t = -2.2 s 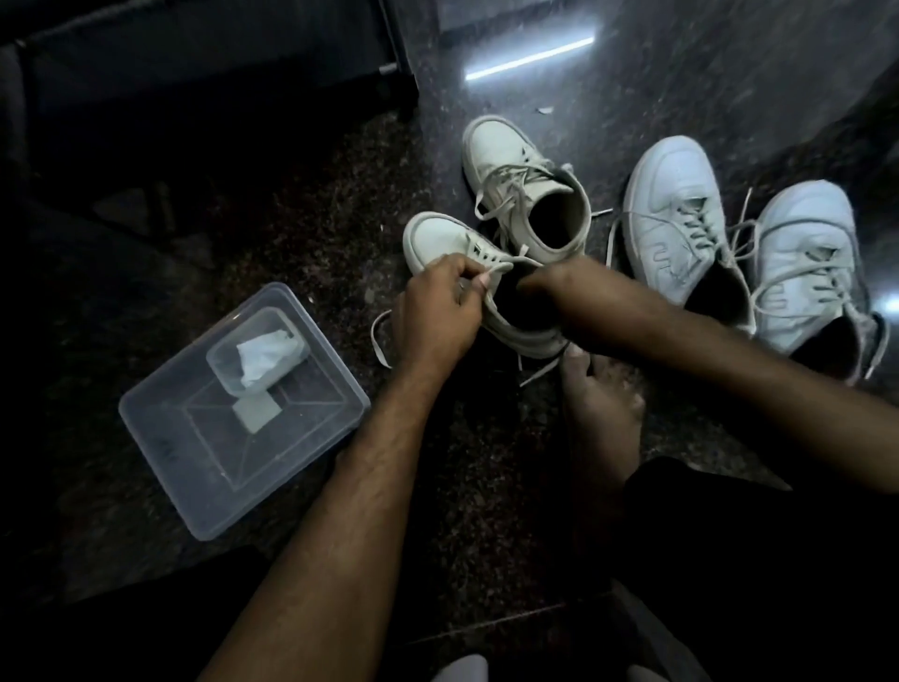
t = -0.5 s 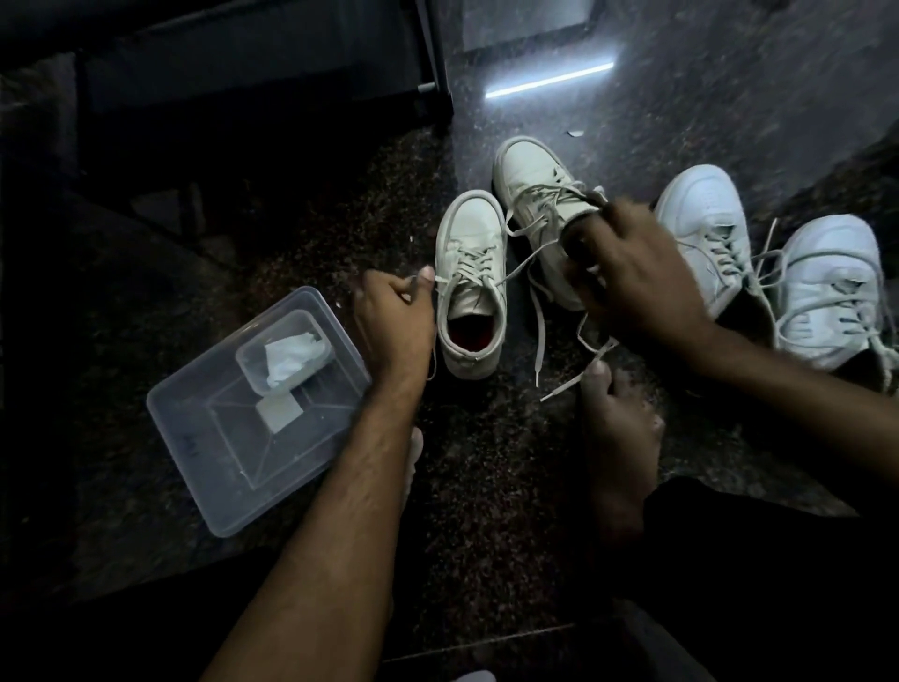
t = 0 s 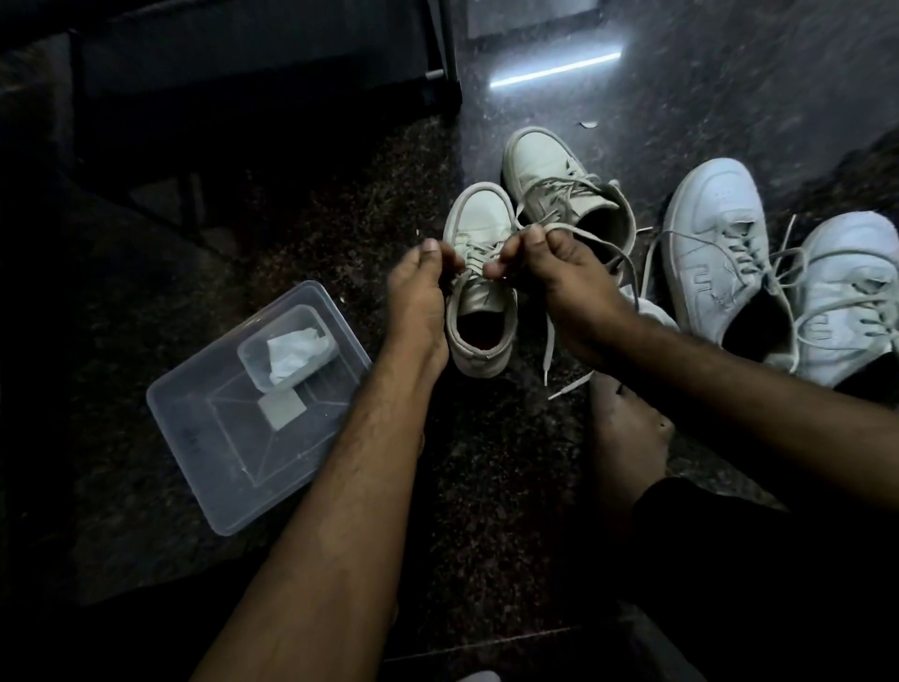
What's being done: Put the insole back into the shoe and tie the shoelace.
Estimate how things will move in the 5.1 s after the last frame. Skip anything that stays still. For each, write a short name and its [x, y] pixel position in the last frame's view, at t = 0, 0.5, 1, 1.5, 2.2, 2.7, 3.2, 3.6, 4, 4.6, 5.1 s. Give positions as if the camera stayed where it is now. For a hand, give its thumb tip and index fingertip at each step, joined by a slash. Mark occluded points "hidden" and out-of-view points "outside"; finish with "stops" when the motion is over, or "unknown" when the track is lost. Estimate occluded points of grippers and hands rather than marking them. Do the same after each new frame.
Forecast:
cream lace-up sneaker: [480, 281] [490, 298] [483, 309] [481, 300] [485, 295] [484, 297] [483, 291] [483, 295] [483, 294] [489, 286] [500, 302]
left hand: [432, 250]/[457, 258] [498, 248]/[508, 265] [485, 229]/[491, 257] [481, 196]/[504, 214] [508, 251]/[481, 196] [529, 252]/[488, 220] [347, 70]/[371, 123] [362, 197]/[316, 213] [486, 230]/[490, 276] [426, 174]/[444, 193] [484, 251]/[476, 274]
right hand: [529, 230]/[507, 257] [517, 194]/[495, 215] [475, 212]/[473, 213] [497, 196]/[490, 190] [502, 244]/[511, 273] [509, 206]/[510, 228] [531, 252]/[548, 283] [611, 225]/[608, 212] [541, 234]/[528, 270] [574, 203]/[554, 222] [539, 226]/[533, 258]

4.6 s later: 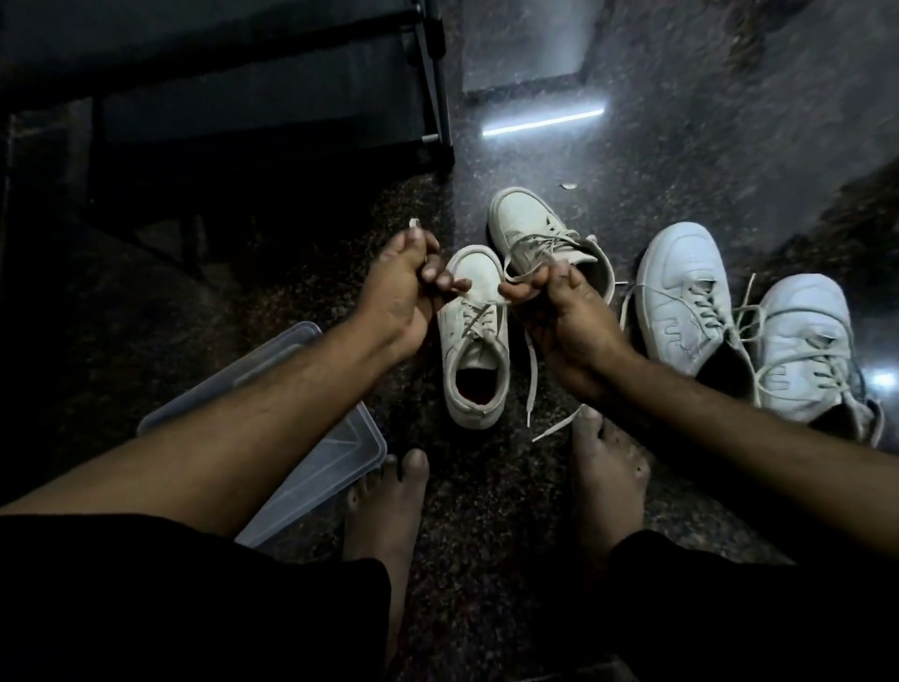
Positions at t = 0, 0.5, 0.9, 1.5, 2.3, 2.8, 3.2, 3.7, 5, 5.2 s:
cream lace-up sneaker: [475, 335] [485, 349] [488, 376] [488, 367] stops
left hand: [420, 233]/[436, 250] [471, 302]/[463, 323] [513, 350]/[514, 361] [488, 317]/[488, 341] [500, 348]/[489, 347] [474, 334]/[461, 356] [482, 352]/[460, 378] [510, 336]/[498, 350] [492, 368]/[493, 357] [495, 373]/[492, 357]
right hand: [552, 262]/[535, 279] [521, 281]/[516, 310] [503, 284]/[495, 313] [492, 328]/[495, 274] [503, 334]/[500, 349] [561, 312]/[572, 316] [581, 223]/[576, 248] [541, 254]/[538, 289] [506, 360]/[501, 355] [510, 357]/[494, 350]

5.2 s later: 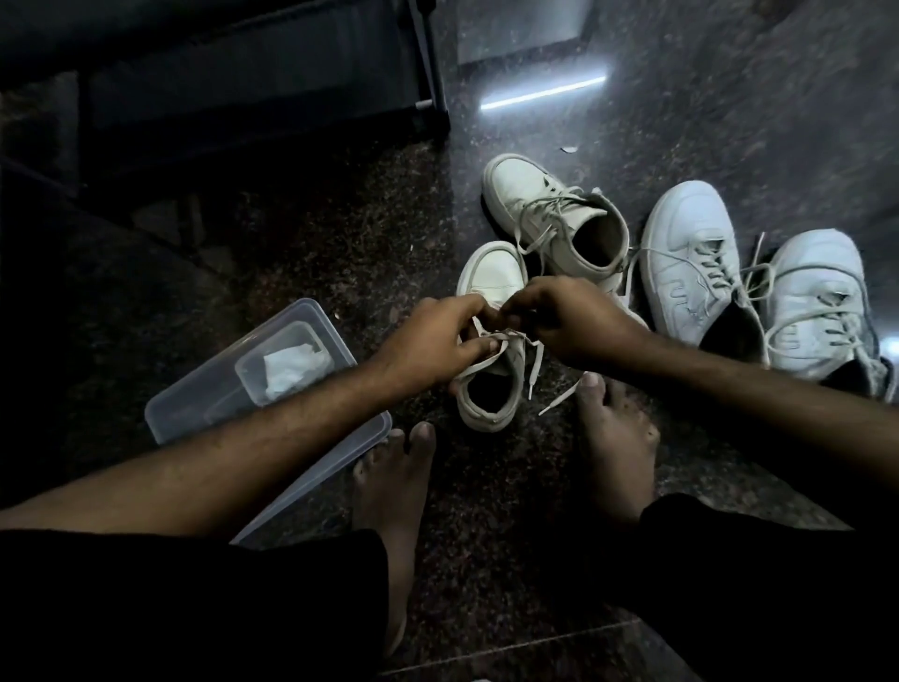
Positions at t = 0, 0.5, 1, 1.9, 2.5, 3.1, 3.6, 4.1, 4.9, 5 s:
cream lace-up sneaker: [492, 336] [491, 336] [492, 335] [490, 335] [489, 335] [450, 313] [450, 307] [405, 300] stops
cream lace-up sneaker: [558, 224] [558, 224] [558, 224] [558, 224] [558, 224] [558, 224] [564, 216] [575, 264] [536, 313] [537, 315]
left hand: [497, 340]/[494, 325] [494, 337]/[477, 332] [474, 323]/[470, 329] [417, 308]/[408, 334] [412, 312]/[406, 334] [436, 334]/[449, 301] [479, 309]/[499, 298] [482, 331]/[464, 318] [491, 302]/[486, 290] [488, 302]/[488, 291]
right hand: [512, 324]/[495, 318] [501, 334]/[497, 324] [509, 339]/[509, 309] [562, 339]/[565, 333] [565, 338]/[566, 323] [471, 352]/[470, 295] [573, 268]/[583, 246] [548, 334]/[554, 334] [558, 294]/[574, 316] [555, 302]/[568, 321]

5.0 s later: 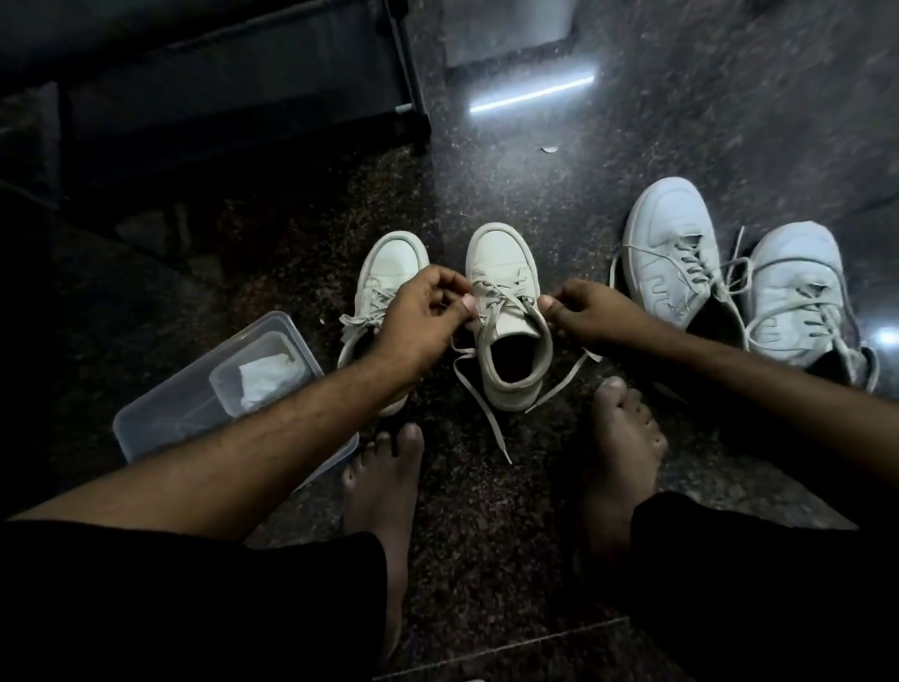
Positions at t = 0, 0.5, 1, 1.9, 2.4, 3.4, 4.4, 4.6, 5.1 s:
cream lace-up sneaker: [507, 315] [506, 319] [506, 312] [495, 322] [497, 330] [493, 324] stops
left hand: [468, 303]/[469, 292] [438, 320]/[455, 315] [461, 288]/[474, 318] [470, 274]/[476, 286] [506, 297]/[523, 302] [503, 290]/[477, 271] [443, 307]/[438, 328] [457, 306]/[435, 339] [404, 249]/[414, 237]
right hand: [536, 301]/[550, 320] [598, 325]/[604, 314] [546, 290]/[542, 306] [557, 302]/[559, 305] [475, 211]/[465, 224] [513, 281]/[519, 279] [578, 261]/[579, 276] [560, 225]/[541, 228] [508, 321]/[508, 314]

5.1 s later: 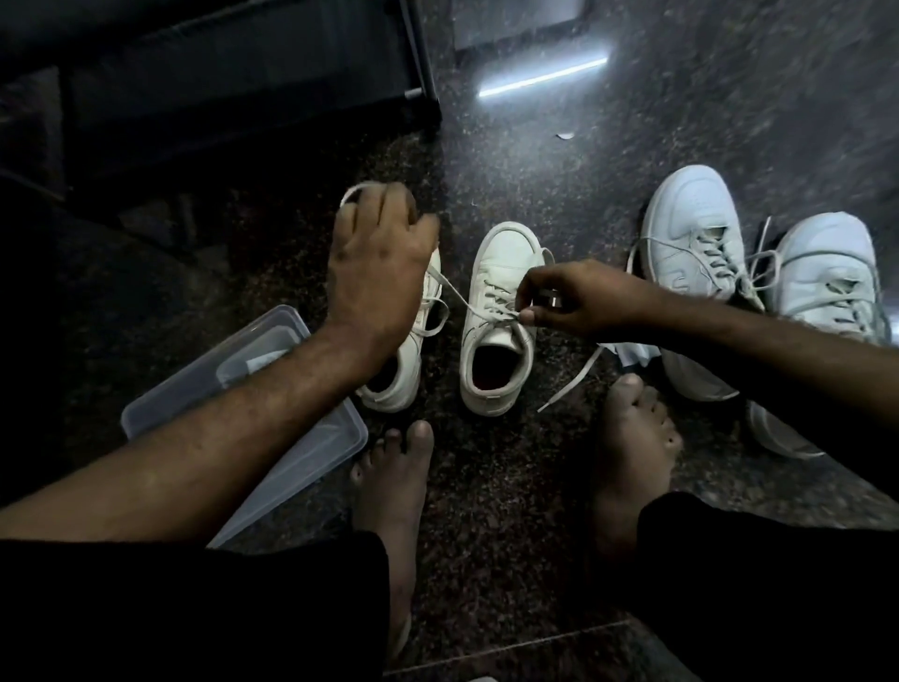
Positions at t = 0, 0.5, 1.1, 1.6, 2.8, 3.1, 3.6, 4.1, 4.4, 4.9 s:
cream lace-up sneaker: [500, 318] [500, 317] [503, 316] [501, 321] [490, 334] stops
left hand: [414, 242]/[424, 229] [496, 301]/[444, 341] [501, 283]/[515, 296] [506, 298]/[517, 307] [489, 286]/[493, 304] [471, 289]/[494, 316] [499, 324]/[496, 296] [469, 273]/[454, 313] [460, 280]/[441, 330] [491, 324]/[491, 314]
right hand: [521, 317]/[522, 309] [540, 304]/[566, 349] [534, 282]/[527, 294] [515, 288]/[511, 309] [487, 298]/[488, 237] [480, 314]/[489, 293] [503, 305]/[502, 314] [558, 313]/[561, 309] [557, 287]/[565, 292] [552, 234]/[539, 244]

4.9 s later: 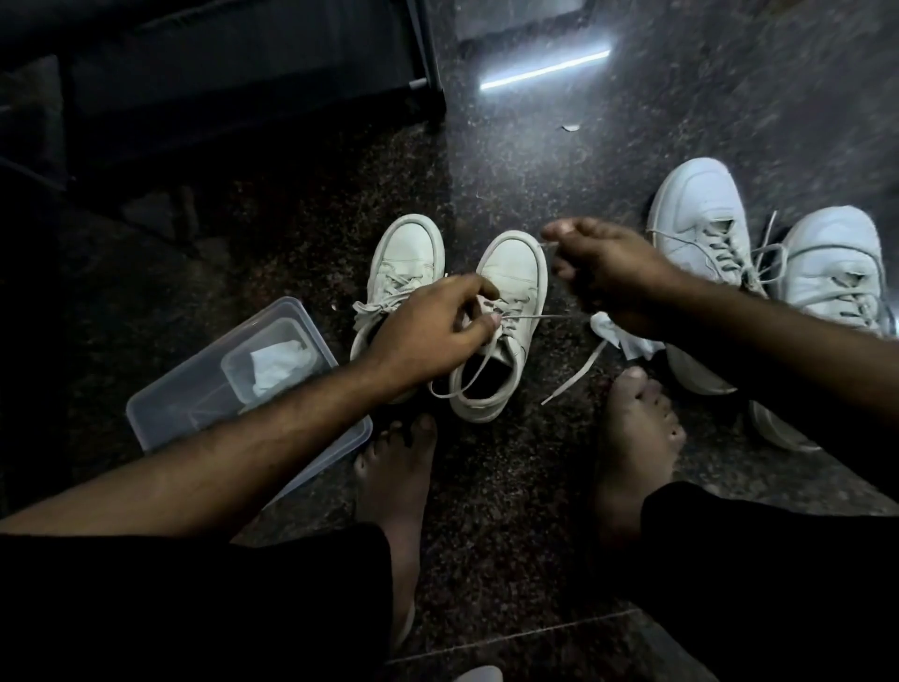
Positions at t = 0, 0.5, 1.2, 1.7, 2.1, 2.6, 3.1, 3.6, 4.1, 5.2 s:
left hand: [497, 316]/[497, 306] [500, 338]/[497, 328] [484, 326]/[491, 323] [492, 320]/[477, 320] [485, 336]/[488, 329] [432, 271]/[441, 280] [498, 315]/[478, 306] [478, 314]/[478, 322] [462, 318]/[458, 333] [506, 352]/[475, 345]
right hand: [558, 226]/[545, 236] [518, 319]/[518, 315] [511, 318]/[499, 317] [497, 322]/[496, 325] [499, 324]/[497, 325] [505, 327]/[520, 314] [504, 328]/[524, 326] [513, 326]/[516, 317] [520, 333]/[530, 331] [516, 320]/[522, 329]

